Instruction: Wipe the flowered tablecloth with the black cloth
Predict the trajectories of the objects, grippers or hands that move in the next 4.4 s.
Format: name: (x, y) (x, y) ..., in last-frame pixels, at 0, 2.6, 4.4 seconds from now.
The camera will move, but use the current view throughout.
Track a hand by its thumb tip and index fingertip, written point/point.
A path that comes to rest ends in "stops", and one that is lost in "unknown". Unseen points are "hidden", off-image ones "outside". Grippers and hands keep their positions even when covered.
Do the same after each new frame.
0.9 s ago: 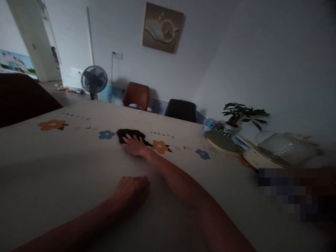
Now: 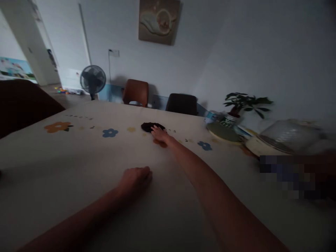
black cloth: (152, 128) (237, 194) hidden
left hand: (149, 172)/(143, 180) (246, 181)/(243, 170) unknown
right hand: (150, 136)/(150, 130) (252, 166)/(238, 160) (253, 166)/(240, 169)

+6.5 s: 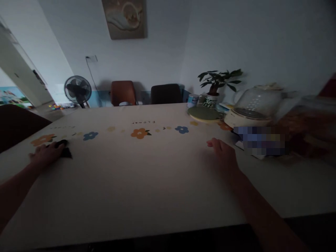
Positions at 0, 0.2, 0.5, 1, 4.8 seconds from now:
black cloth: (61, 148) (69, 142) (78, 135) (152, 126) hidden
right hand: (212, 139)/(207, 145) (211, 140)/(206, 145) (205, 139)/(202, 145) (202, 141)/(200, 146) unknown

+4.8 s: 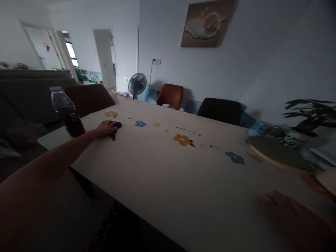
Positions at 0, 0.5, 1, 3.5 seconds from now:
black cloth: hidden (136, 169) outside hidden

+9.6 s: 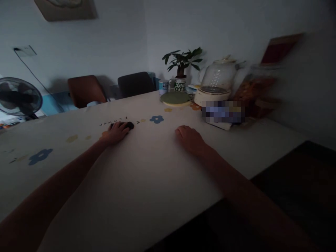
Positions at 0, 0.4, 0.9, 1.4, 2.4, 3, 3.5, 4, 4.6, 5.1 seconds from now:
black cloth: hidden (163, 151) (133, 214) (57, 163) (104, 123) hidden hidden (106, 115) (127, 110) (163, 115)
right hand: (177, 131)/(177, 135) (188, 123)/(185, 128) (187, 125)/(184, 131) (184, 128)/(185, 135) (184, 128)/(185, 133) (183, 131)/(183, 134) stops

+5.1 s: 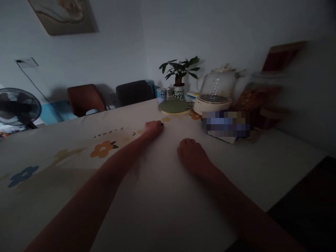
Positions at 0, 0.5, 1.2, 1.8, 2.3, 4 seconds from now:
black cloth: (160, 125) (163, 132) (110, 218) (83, 197) (156, 176) hidden
left hand: (163, 124)/(158, 126) (168, 134)/(162, 136) (101, 233)/(116, 211) (90, 205)/(94, 186) (166, 191)/(166, 173) unknown
right hand: (180, 148)/(181, 148) (182, 147)/(179, 146) (180, 148)/(180, 146) (180, 147)/(180, 146) (180, 146)/(181, 146) (189, 216)/(177, 201)

